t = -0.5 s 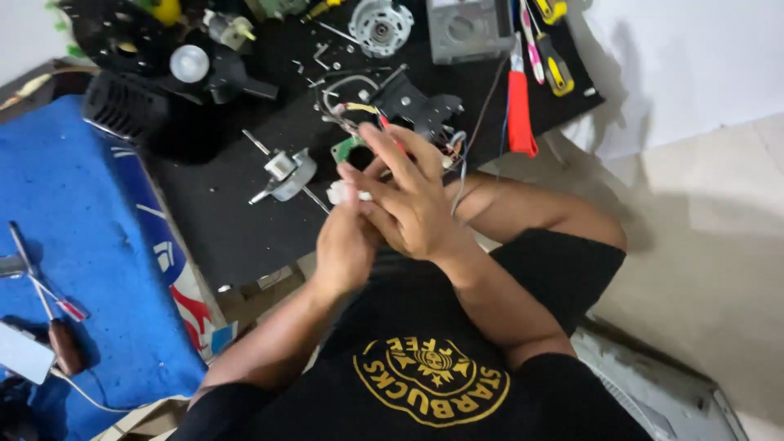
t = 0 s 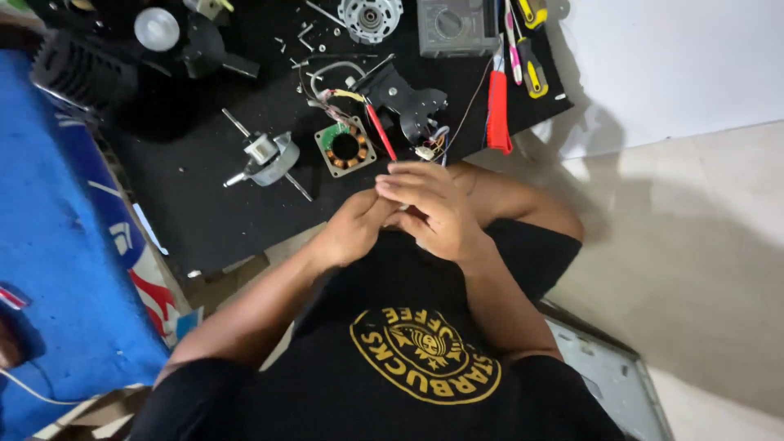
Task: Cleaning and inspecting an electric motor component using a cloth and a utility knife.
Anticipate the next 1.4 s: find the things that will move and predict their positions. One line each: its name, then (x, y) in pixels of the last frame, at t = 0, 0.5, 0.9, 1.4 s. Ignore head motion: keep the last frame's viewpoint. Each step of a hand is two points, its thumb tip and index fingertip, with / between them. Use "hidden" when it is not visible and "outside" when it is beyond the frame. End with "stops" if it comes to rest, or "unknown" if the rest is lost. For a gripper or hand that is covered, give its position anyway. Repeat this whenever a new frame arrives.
left hand: (397, 196)/(397, 219) (421, 200)/(435, 183) (434, 222)/(434, 147) (407, 149)/(388, 69)
right hand: (381, 219)/(378, 187) (402, 196)/(392, 171) (414, 216)/(402, 197) (494, 196)/(517, 185)

